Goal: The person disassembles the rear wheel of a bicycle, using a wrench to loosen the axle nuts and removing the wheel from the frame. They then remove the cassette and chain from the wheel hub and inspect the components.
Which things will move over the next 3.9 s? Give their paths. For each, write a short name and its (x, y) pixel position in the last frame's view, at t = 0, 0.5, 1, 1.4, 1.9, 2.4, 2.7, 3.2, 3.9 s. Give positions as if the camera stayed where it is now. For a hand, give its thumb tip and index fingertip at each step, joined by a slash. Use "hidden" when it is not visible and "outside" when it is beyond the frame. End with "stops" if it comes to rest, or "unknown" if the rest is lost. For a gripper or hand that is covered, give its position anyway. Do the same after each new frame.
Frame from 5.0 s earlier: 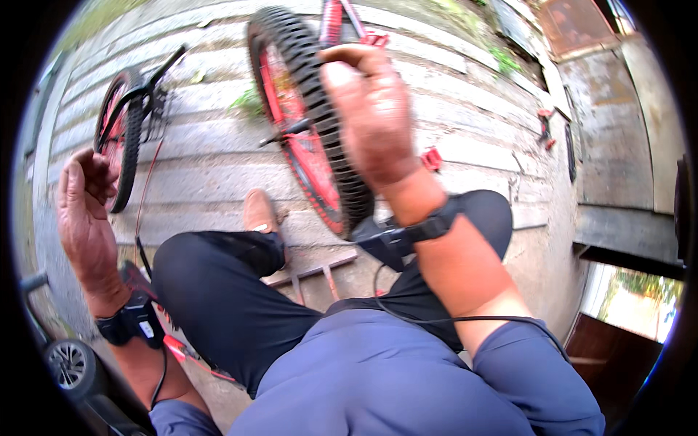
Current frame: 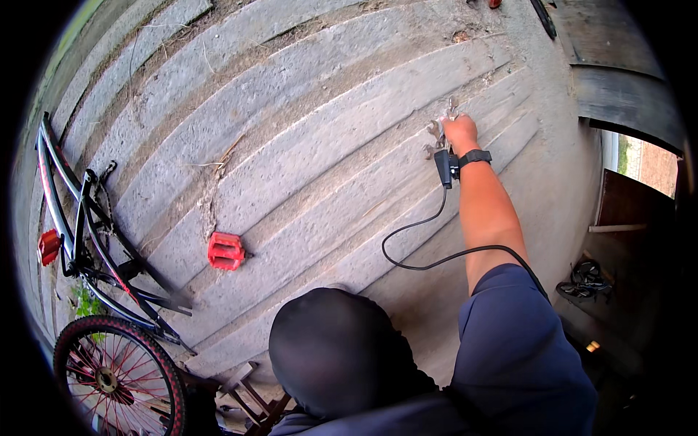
bicycle rear wheel with red spokes: hidden hidden (117, 387) (120, 389) (118, 388) (102, 397) (98, 400) hidden outside
bunch of metal wrenches: (440, 140) (440, 140) (434, 165) (415, 175) (397, 179) (164, 289) (80, 371) hidden hidden
right hand: (445, 118)/(457, 119) (465, 127)/(475, 119) (448, 172)/(453, 148) (444, 176)/(448, 157) (435, 177)/(436, 166) (355, 153)/(357, 144) (175, 175)/(201, 190) unknown

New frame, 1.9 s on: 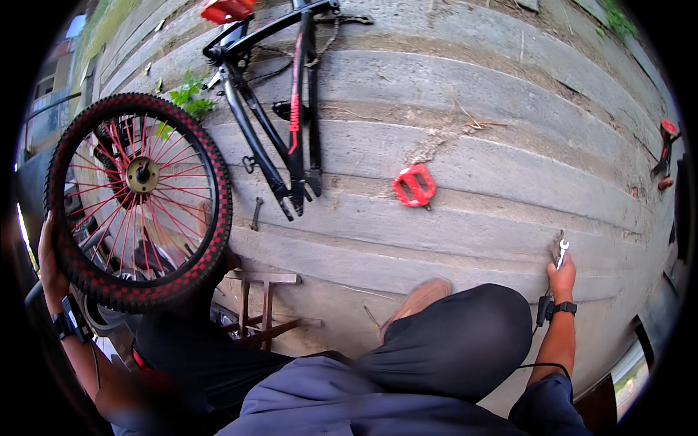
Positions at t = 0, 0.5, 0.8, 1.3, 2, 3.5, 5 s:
bicycle rear wheel with red spokes: (141, 194) (121, 193) (113, 193) (90, 239) (105, 252) (87, 246) (76, 254)
bunch of metal wrenches: (561, 252) (572, 229) (387, 211) hidden hidden (64, 321) (66, 310)
rusty open-ended wrench: hidden hidden hidden hidden (131, 419) (73, 276) (70, 265)
left hand: (49, 220)/(59, 211) (43, 204)/(63, 178) (42, 187)/(66, 164) (53, 212)/(67, 197) (55, 238)/(61, 194) (74, 254)/(79, 211) (88, 286)/(96, 283)
right hand: (552, 266)/(558, 259) (581, 223)/(581, 217) (576, 153)/(559, 170) unknown

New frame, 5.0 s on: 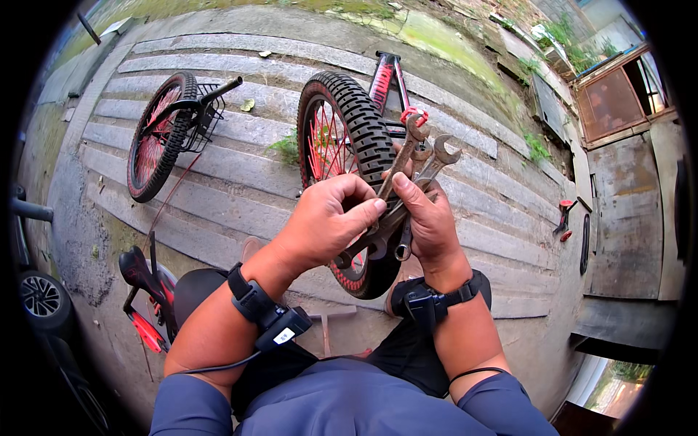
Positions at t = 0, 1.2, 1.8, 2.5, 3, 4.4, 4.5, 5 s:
bicycle rear wheel with red spokes: (345, 169) (347, 167) (349, 168) (342, 173) (343, 191) (345, 180) stops
bunch of metal wrenches: (406, 196) (403, 198) (404, 199) (399, 203) (400, 207) (419, 210) stops
rusty open-ended wrench: (396, 171) (377, 165) (380, 170) (374, 171) (246, 154) (318, 207) (318, 208) (307, 220)
left hand: (381, 204)/(373, 210) (351, 187)/(353, 196) (359, 192)/(362, 198) (359, 195)/(371, 177) (265, 172)/(272, 156) (320, 213)/(321, 207) (320, 212)/(321, 207) (310, 227)/(307, 226)
right hand: (402, 173)/(390, 172) (394, 175)/(383, 175) (393, 174)/(383, 174) (388, 177)/(380, 173) (397, 168)/(391, 154) (427, 174)/(413, 154) (426, 173)/(414, 147) (426, 168)/(414, 163)

